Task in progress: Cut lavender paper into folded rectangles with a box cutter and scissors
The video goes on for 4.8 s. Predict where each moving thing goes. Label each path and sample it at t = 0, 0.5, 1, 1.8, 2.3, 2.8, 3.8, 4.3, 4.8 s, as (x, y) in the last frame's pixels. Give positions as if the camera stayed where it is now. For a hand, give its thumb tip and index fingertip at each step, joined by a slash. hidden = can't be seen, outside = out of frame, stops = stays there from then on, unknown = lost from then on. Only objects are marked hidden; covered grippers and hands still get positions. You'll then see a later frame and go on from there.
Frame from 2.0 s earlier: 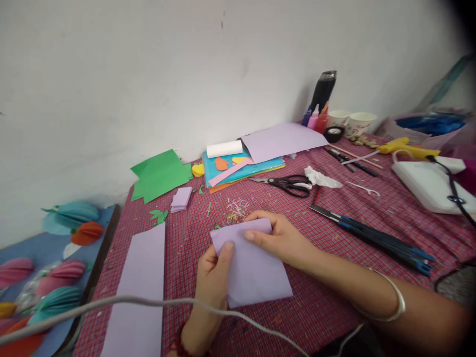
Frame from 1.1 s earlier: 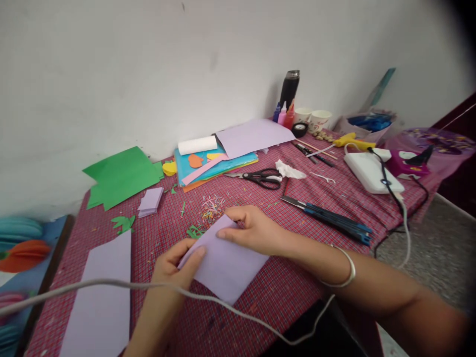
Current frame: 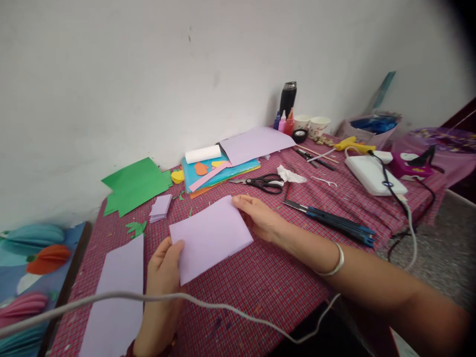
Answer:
lavender paper sheet: (210, 238) (212, 234) (204, 225) (220, 233) (189, 219) (190, 218) (166, 218) stops
blue and black box cutter: (333, 222) (333, 222) (333, 222) (333, 222) (333, 222) (325, 214) (233, 228) stops
left hand: (187, 241)/(184, 241) (188, 241)/(185, 246) (181, 235)/(180, 239) (196, 238)/(191, 245) (179, 235)/(173, 240) (185, 236)/(174, 242) (152, 240)/(153, 233) stops
right hand: (229, 201)/(233, 208) (226, 215)/(230, 211) (223, 227)/(224, 225) (233, 202)/(237, 204) (293, 174)/(294, 178) (335, 226)/(324, 212) (235, 225)/(226, 226) stops

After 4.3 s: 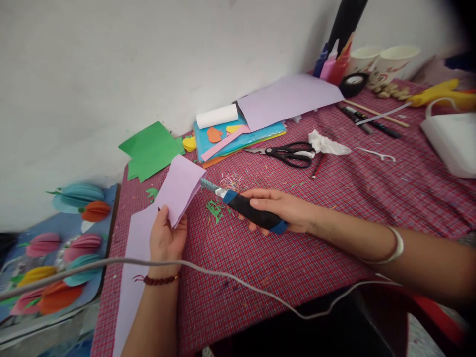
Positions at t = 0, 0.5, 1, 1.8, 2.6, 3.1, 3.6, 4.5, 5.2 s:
lavender paper sheet: (180, 188) (178, 189) (187, 186) (185, 191) (185, 186) (189, 186) (189, 187) (190, 190) (193, 187)
left hand: (167, 207)/(166, 200) (166, 207)/(164, 201) (178, 203)/(173, 198) (179, 211)/(171, 209) (172, 203)/(169, 203) (177, 203)/(176, 201) (179, 204)/(177, 200) stops
right hand: (249, 203)/(240, 201) (249, 205)/(240, 203) (252, 198)/(241, 197) (253, 203)/(241, 203) (253, 204)/(243, 208) (254, 204)/(246, 208) (253, 205)/(246, 210) (253, 207)/(243, 206) (251, 204)/(244, 206)

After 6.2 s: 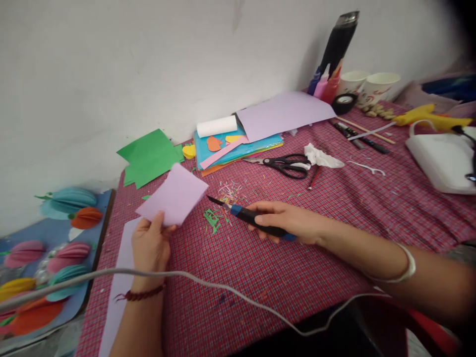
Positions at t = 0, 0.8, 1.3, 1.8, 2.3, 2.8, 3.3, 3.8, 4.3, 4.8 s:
lavender paper sheet: (174, 196) (177, 195) (172, 194) (172, 195) (177, 194) (194, 200) (192, 199) (193, 200) (201, 205) (210, 211)
blue and black box cutter: (252, 218) (261, 232) stops
black scissors: (283, 165) (275, 165) (260, 157) (222, 296) (227, 268) (234, 264) (230, 263) (228, 266) (237, 271) (246, 256)
small white tissue scrap: hidden hidden hidden hidden hidden (299, 225) (288, 225) stops
left hand: (165, 212)/(162, 210) (170, 213)/(165, 212) (172, 214)/(168, 214) (170, 214)/(164, 215) (171, 213)/(165, 213) (181, 216)/(181, 208) (181, 215)/(182, 208) (181, 216)/(183, 208) (186, 217)/(190, 209) (195, 221)/(198, 213)
right hand: (253, 221)/(243, 219) (288, 169)/(282, 162) (273, 166)/(263, 150) (272, 276)/(234, 235) (267, 244)/(238, 241) (268, 241)/(241, 246) (263, 253)/(239, 233) (251, 261)/(237, 232) (262, 252)/(235, 238) (263, 245)/(243, 235)

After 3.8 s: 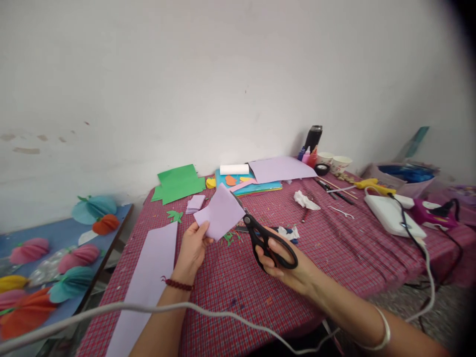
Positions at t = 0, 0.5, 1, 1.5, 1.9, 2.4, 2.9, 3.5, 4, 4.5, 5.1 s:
lavender paper sheet: (221, 212) (225, 217) (232, 222) (237, 224) (235, 222) (231, 217) (233, 213) (236, 207) (241, 221) (248, 236) (241, 223)
black scissors: (260, 234) (266, 234) (269, 230) (267, 228) (268, 230) (285, 201) (283, 205) stops
left hand: (212, 221)/(211, 218) (216, 223)/(214, 220) (222, 227)/(221, 225) (229, 231)/(229, 229) (226, 230)/(225, 228) (220, 226)/(217, 223) (222, 225)/(218, 223) (224, 225)/(218, 225) (235, 231)/(207, 203) (244, 246)/(242, 233) (214, 216)/(224, 214)
right hand: (269, 242)/(257, 232) (276, 235)/(257, 232) (276, 233)/(262, 231) (275, 234)/(261, 233) (273, 237)/(262, 238) (290, 208)/(287, 203) (260, 198)/(252, 193) (258, 213)/(261, 214) (265, 222)/(262, 224) (259, 235)/(252, 229) (254, 230)/(256, 235)

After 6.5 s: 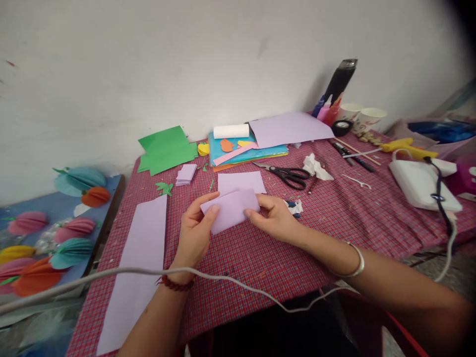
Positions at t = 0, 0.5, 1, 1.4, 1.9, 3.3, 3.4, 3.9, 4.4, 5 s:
lavender paper sheet: (231, 209) (231, 211) (231, 211) (233, 209) (235, 211) (242, 207) (242, 208) (246, 215) (242, 233) (233, 224)
left hand: (218, 207)/(216, 196) (217, 208)/(215, 195) (216, 206)/(217, 197) (215, 207)/(214, 198) (220, 212)/(220, 199) (219, 215)/(222, 204) (220, 214)/(222, 203) (231, 213)/(225, 197) (245, 225)/(242, 227) (232, 213)/(228, 209)
right hand: (245, 213)/(248, 218) (246, 212)/(246, 216) (248, 212)/(251, 217) (245, 211)/(253, 217) (244, 207)/(243, 192) (252, 194)/(257, 198) (252, 195)/(258, 199) (254, 197)/(261, 193) (244, 213)/(247, 206) (246, 200)/(252, 201)

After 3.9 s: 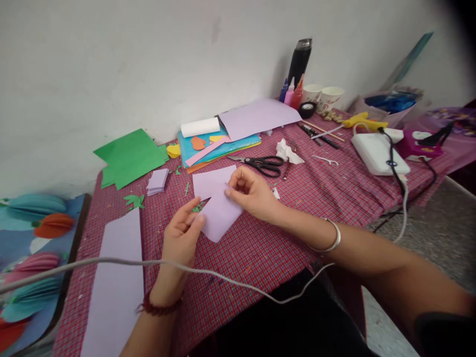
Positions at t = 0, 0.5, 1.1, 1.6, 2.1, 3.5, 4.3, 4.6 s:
lavender paper sheet: (221, 214) (220, 234) (210, 227) (213, 219) (194, 214) (159, 204) (158, 198) (161, 197)
black scissors: (261, 165) (261, 165) (261, 165) (261, 165) (261, 165) (221, 199) (228, 185) (250, 167)
left hand: (205, 215)/(199, 199) (222, 225)/(221, 227) (207, 215)/(205, 211) (207, 213)/(205, 209) (189, 209)/(188, 207) (149, 208)/(147, 200) (151, 210)/(148, 209) (153, 207)/(153, 205)
right hand: (226, 194)/(233, 189) (219, 213)/(220, 205) (217, 199)/(227, 198) (207, 222)/(210, 216) (206, 227)/(218, 228) (223, 218)/(214, 192) (230, 196)/(225, 183) (257, 172)/(251, 164)

